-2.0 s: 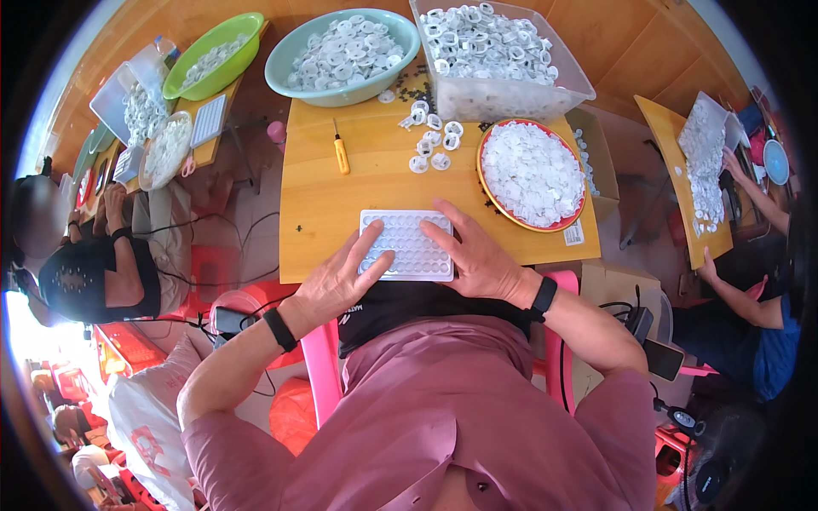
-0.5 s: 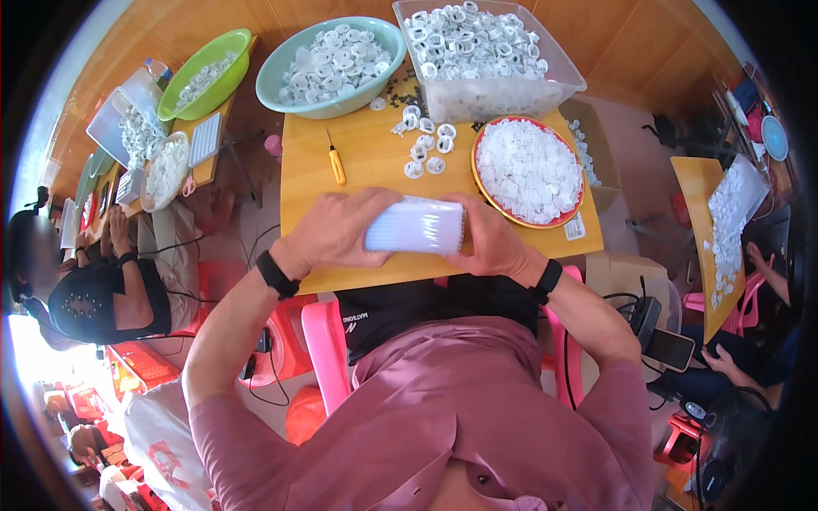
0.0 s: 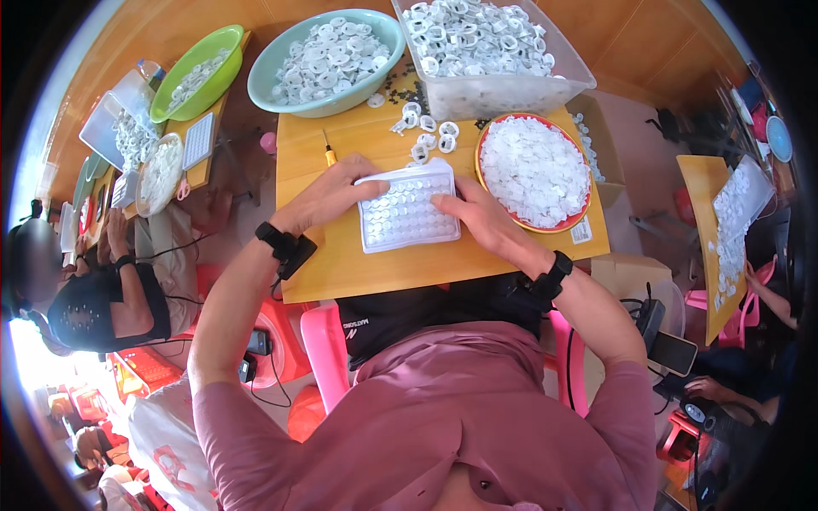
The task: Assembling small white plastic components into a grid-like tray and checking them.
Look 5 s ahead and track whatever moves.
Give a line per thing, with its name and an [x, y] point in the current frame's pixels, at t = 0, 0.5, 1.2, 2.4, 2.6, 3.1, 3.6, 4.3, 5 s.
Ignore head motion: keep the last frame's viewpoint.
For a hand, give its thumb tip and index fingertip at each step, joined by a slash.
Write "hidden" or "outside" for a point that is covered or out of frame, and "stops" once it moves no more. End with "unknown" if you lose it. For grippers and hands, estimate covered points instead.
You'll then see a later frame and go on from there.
empty clear plastic tray: [408, 204] [405, 202] [403, 203] [385, 176] [411, 160] [442, 152] [664, 93] [573, 222] [526, 230]
left hand: [382, 188]/[379, 183] [382, 195]/[365, 160] [385, 254]/[382, 176] [355, 194]/[359, 169] [361, 176]/[365, 160] [391, 170]/[388, 152] [391, 265]/[393, 174] [363, 277]/[357, 198] [360, 289]/[316, 201]
right hand: [437, 198]/[430, 191] [434, 192]/[455, 193] [437, 235]/[423, 168] [437, 180]/[431, 165] [466, 162]/[462, 146] [486, 170]/[508, 109] [641, 116]/[691, 97] [565, 229]/[581, 213] [523, 240]/[539, 226]

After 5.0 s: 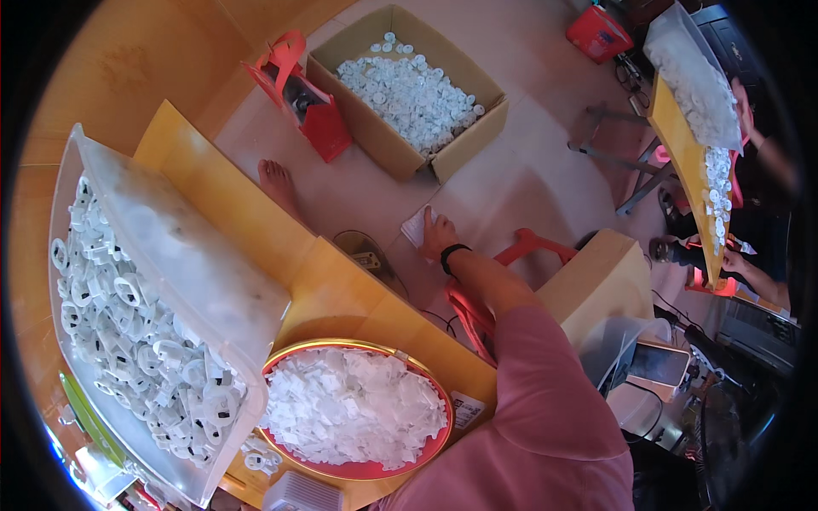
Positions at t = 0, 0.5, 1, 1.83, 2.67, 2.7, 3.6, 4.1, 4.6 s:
stack of button-cell trays: [302, 494] [302, 494] [302, 494] [302, 494] [302, 494] [302, 494] [297, 494] [281, 489] [276, 505]
left hand: outside outside/[250, 495] [328, 466]/[257, 431] unknown
right hand: [424, 243]/[430, 210] [428, 242]/[431, 224] [421, 247]/[424, 230] [421, 256]/[417, 227] [436, 129]/[442, 132] [443, 121]/[448, 127] [346, 487]/[313, 437] [319, 469]/[281, 460] [278, 460]/[264, 457]

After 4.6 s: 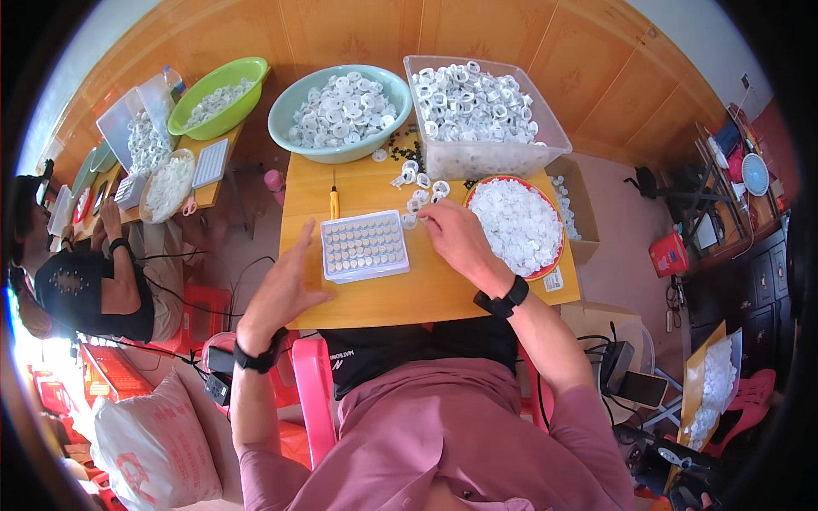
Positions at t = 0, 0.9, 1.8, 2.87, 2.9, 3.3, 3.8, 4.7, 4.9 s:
round white plastic housing: [409, 220] [401, 276] [401, 296] [399, 304] [398, 304] [393, 303] [400, 301] [406, 290] [414, 294]
left hand: [327, 297]/[311, 220] [390, 279]/[391, 266] [389, 291]/[387, 292] [398, 299]/[393, 300] [397, 299]/[392, 300] [390, 297]/[385, 298] [394, 297]/[391, 298] [384, 287]/[403, 276] [391, 290]/[408, 280]
right hand: [435, 219]/[425, 211] [415, 278]/[412, 273] [420, 286]/[424, 283] [596, 286]/[600, 275] [593, 289]/[596, 278] [585, 299]/[593, 288] [601, 327]/[605, 321] [498, 249]/[492, 240] [419, 262]/[416, 255]

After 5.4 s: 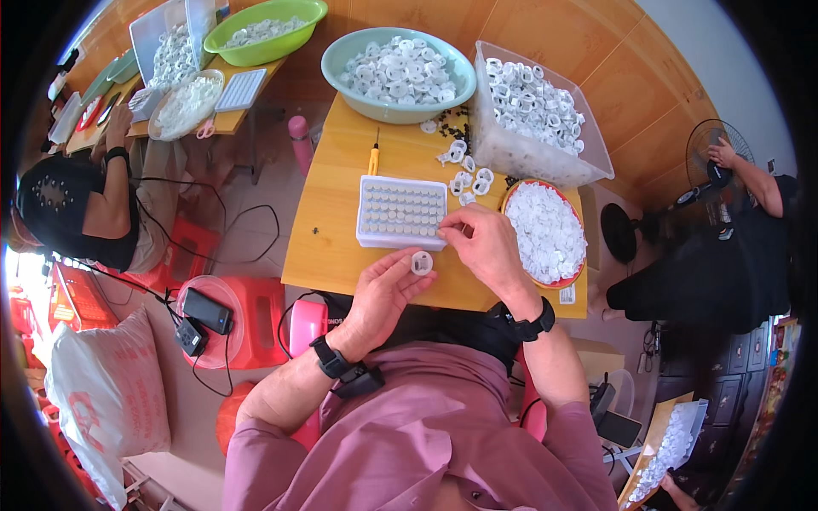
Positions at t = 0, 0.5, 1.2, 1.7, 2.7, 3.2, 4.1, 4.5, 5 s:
left hand: [405, 256]/[421, 251] [413, 257]/[431, 253] [417, 261]/[432, 257] [412, 258]/[428, 254] [410, 256]/[428, 251] [409, 263]/[422, 256] [407, 271]/[411, 261] [416, 274]/[420, 267] [406, 261]/[412, 248]
right hand: [447, 232]/[447, 228] [446, 262]/[449, 257] [442, 268]/[443, 265] [442, 227]/[442, 223] [437, 266]/[438, 261] [435, 269]/[434, 264] [428, 270]/[430, 265] [546, 229]/[547, 226] [513, 209]/[512, 204]

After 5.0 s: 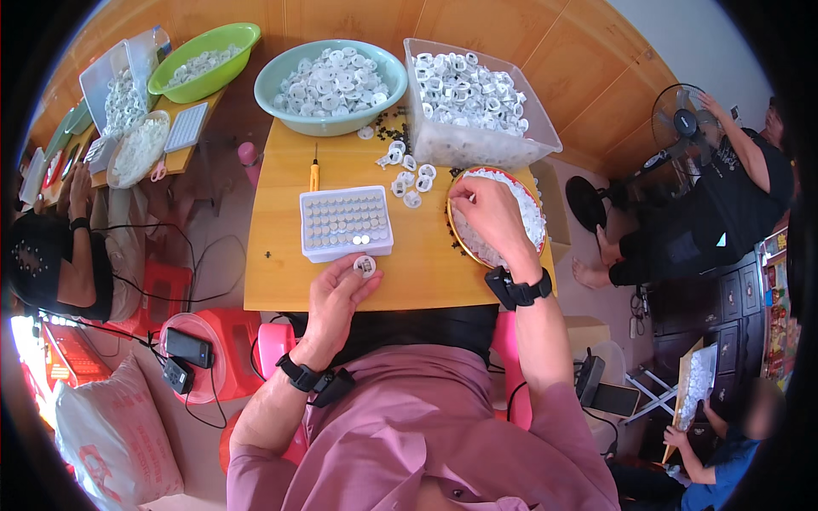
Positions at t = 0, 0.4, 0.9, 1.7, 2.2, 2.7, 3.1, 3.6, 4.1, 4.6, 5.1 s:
round white plastic housing: [364, 266] [365, 265] [381, 270] [378, 270] [381, 272] [395, 281] stops
small translucent plastic cover: hidden hidden hidden [425, 274] [422, 275] [403, 282] [395, 282] [391, 284] [393, 287] [397, 285] hidden
left hand: [359, 270]/[365, 257] [360, 266]/[367, 254] [365, 270]/[381, 259] [364, 269]/[380, 258] [364, 270]/[381, 260] [381, 278]/[395, 269] [381, 278]/[395, 269] [390, 287]/[394, 273] [388, 289]/[388, 281] [383, 280]/[392, 274] [383, 282]/[394, 268]
right hand: [460, 201]/[459, 196] [484, 215]/[480, 206] [483, 220]/[482, 216] [437, 278]/[422, 262] [428, 275]/[435, 269] [408, 279]/[409, 272] [406, 280]/[407, 276] [401, 281]/[404, 277] [401, 289]/[401, 283] [407, 285]/[404, 278] [402, 289]/[400, 276]

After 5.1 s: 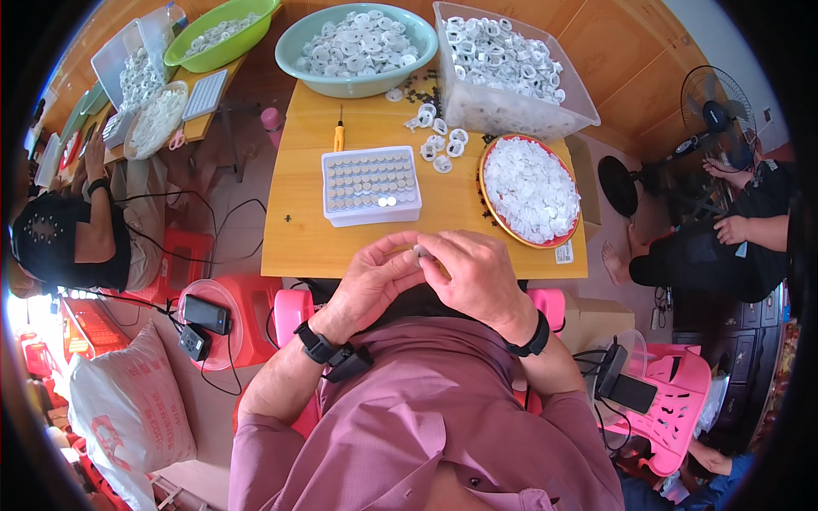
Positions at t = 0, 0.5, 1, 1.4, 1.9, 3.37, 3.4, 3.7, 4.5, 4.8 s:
round white plastic housing: [421, 253] [417, 247] [403, 232] [392, 235] hidden hidden hidden hidden hidden hidden
round white plastic housing: [442, 164] [442, 164] [442, 164] [442, 164] [442, 164] [418, 240] [418, 242] [416, 240] [399, 232] [398, 230]
left hand: [409, 249]/[422, 235] [410, 254]/[412, 227] [401, 246]/[400, 218] [381, 242]/[380, 213] [392, 238]/[397, 231] [392, 236]/[405, 232] [392, 235]/[407, 229] [402, 245]/[408, 224] [380, 234]/[396, 216] [379, 230]/[397, 215]
right hand: [429, 258]/[427, 244] [427, 259]/[431, 241] [418, 255]/[417, 239] [396, 244]/[395, 226] [446, 131]/[440, 121] [426, 235]/[425, 234] [426, 234]/[426, 233] [428, 235]/[427, 237] [418, 204]/[419, 200] [405, 198]/[402, 193]

